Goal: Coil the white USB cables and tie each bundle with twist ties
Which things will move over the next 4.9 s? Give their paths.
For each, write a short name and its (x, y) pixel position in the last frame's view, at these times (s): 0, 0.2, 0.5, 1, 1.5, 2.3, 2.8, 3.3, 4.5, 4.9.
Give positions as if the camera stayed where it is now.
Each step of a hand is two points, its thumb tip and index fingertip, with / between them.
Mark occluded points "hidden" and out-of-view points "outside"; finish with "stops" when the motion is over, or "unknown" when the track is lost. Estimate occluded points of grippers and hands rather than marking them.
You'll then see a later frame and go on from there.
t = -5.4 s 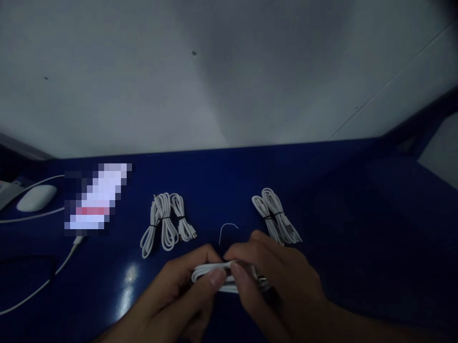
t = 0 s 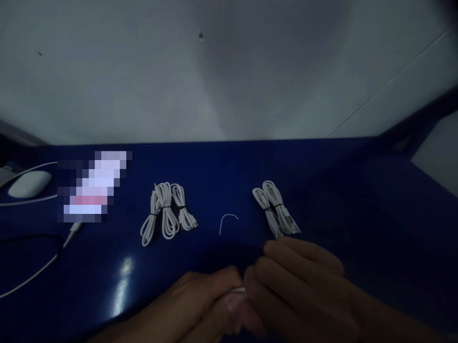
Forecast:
coiled white USB cable: (240, 291) (233, 279) (219, 254) (198, 218) (193, 212) (208, 234) (207, 234) (202, 235) (211, 247) (211, 235)
white twist tie: (225, 216) (225, 216) (225, 216) (225, 216) (223, 220) (198, 241) (199, 241) (196, 247) hidden hidden
right hand: (240, 270)/(258, 302) (240, 274)/(252, 287) (235, 266)/(252, 288) (233, 197)/(229, 207) (232, 216)/(229, 222) (218, 252)/(210, 267) (216, 252)/(209, 263) (202, 254)/(232, 247) (198, 264)/(224, 257) (196, 247)/(225, 250)

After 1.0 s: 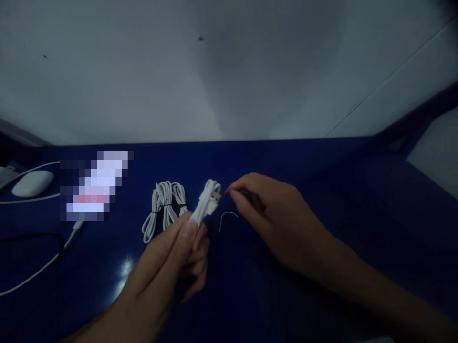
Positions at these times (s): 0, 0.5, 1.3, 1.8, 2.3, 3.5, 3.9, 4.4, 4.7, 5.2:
coiled white USB cable: (200, 213) (194, 208) (208, 231) (208, 230) (203, 229) (211, 241) (212, 230) (212, 224) (207, 223) (209, 224)
white twist tie: (224, 214) (223, 217) (200, 234) (201, 234) (198, 240) hidden hidden (206, 231) (204, 229) (208, 231)
left hand: (203, 217)/(199, 256) (194, 214)/(189, 246) (187, 266)/(188, 240) (198, 236)/(207, 245) (199, 223)/(197, 265) (198, 245)/(187, 296) (203, 232)/(210, 248) (208, 230)/(213, 231) (206, 230)/(208, 228) (214, 232)/(211, 224)
right hand: (233, 194)/(229, 204) (232, 214)/(229, 219) (219, 245)/(211, 258) (217, 244)/(211, 254) (203, 246)/(232, 238) (199, 256)/(225, 250) (198, 241)/(225, 243) (207, 234)/(214, 239) (207, 229)/(206, 242) (215, 224)/(210, 245)

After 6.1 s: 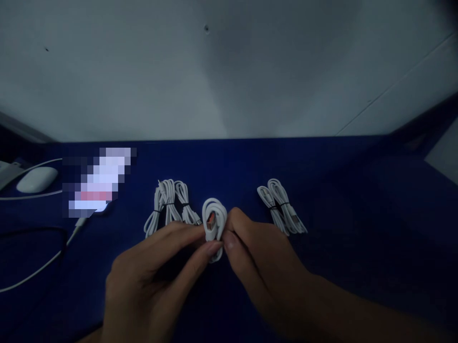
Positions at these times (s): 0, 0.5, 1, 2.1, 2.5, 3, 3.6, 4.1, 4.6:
left hand: (214, 242)/(221, 239) (210, 240)/(217, 237) (218, 245)/(220, 243) (214, 241)/(206, 244) (216, 239)/(210, 245) (215, 238)/(214, 242) (216, 239)/(213, 245) (228, 246)/(219, 247) (222, 254)/(210, 254)
right hand: (222, 237)/(233, 259) (218, 233)/(227, 262) (219, 238)/(238, 267) (222, 240)/(237, 266) (222, 241)/(234, 268) (220, 243)/(237, 267) (221, 245)/(236, 268) (229, 256)/(251, 275) (231, 245)/(245, 275)

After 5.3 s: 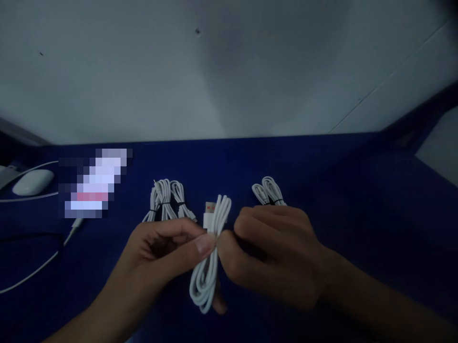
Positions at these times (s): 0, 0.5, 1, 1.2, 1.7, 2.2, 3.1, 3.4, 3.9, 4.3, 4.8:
coiled white USB cable: (213, 246) (217, 240) (207, 255) (210, 242) (216, 249) (218, 242) (215, 242) (213, 241) (210, 234) (209, 238) (214, 237)
white twist tie: (216, 239) (221, 229) (217, 236) (220, 249) (219, 248) (219, 232) (218, 236) (217, 236) (214, 229) (213, 227) (215, 222)
left hand: (224, 245)/(220, 268) (209, 231)/(208, 214) unknown
right hand: (215, 254)/(221, 257) (231, 231)/(242, 259) (222, 248)/(244, 270) (223, 252)/(246, 273) (225, 241)/(242, 270) (217, 240)/(238, 261) (215, 248)/(245, 266) (218, 245)/(243, 264) (218, 235)/(224, 248) (213, 238)/(223, 250) (213, 230)/(224, 244)

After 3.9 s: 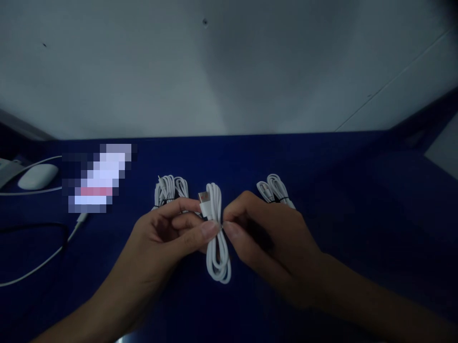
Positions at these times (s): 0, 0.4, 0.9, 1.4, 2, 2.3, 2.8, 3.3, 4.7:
coiled white USB cable: (216, 231) (215, 234) (221, 233) (224, 239) (224, 241) (220, 231) (223, 243) (222, 237) (213, 224)
white twist tie: (220, 226) (219, 224) (222, 218) (218, 223) (224, 234) (226, 239) (226, 240) (227, 231) (218, 219)
left hand: (214, 228)/(210, 209) (218, 228)/(203, 199) (219, 234)/(220, 223) (208, 256)/(223, 235) (216, 246)/(219, 239) (225, 236)/(219, 235) (225, 245)/(220, 248) (222, 238)/(219, 244) (217, 222)/(209, 236)
right hand: (225, 232)/(231, 245) (219, 235)/(230, 247) (219, 227)/(231, 240) (216, 224)/(232, 251) (217, 231)/(245, 251) (222, 244)/(251, 261) (236, 237)/(252, 267) (229, 216)/(241, 250) (221, 226)/(217, 218)

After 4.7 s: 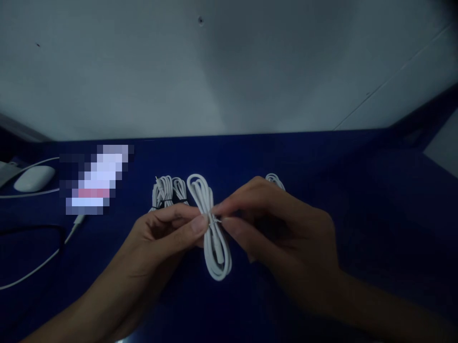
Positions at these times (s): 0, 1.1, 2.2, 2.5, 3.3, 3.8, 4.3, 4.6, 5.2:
coiled white USB cable: (211, 225) (211, 224) (213, 222) (214, 221) (221, 231) (219, 225) (219, 229) (219, 228) (227, 220)
white twist tie: (215, 220) (213, 224) (214, 222) (213, 222) (221, 231) (218, 229) (218, 232) (219, 228) (222, 222)
left hand: (214, 222)/(207, 237) (218, 218)/(214, 231) (219, 228)/(213, 238) (218, 226)/(219, 224) (216, 219)/(243, 243) (213, 216)/(237, 247) (217, 218)/(220, 259) (219, 212)/(226, 252) (224, 220)/(237, 242)
right hand: (218, 226)/(215, 219) (205, 233)/(212, 217) (212, 229)/(215, 222) (210, 228)/(218, 223) (217, 204)/(212, 215) (221, 213)/(222, 207) (223, 209)/(220, 216) (223, 208)/(223, 217) (218, 224)/(219, 217)

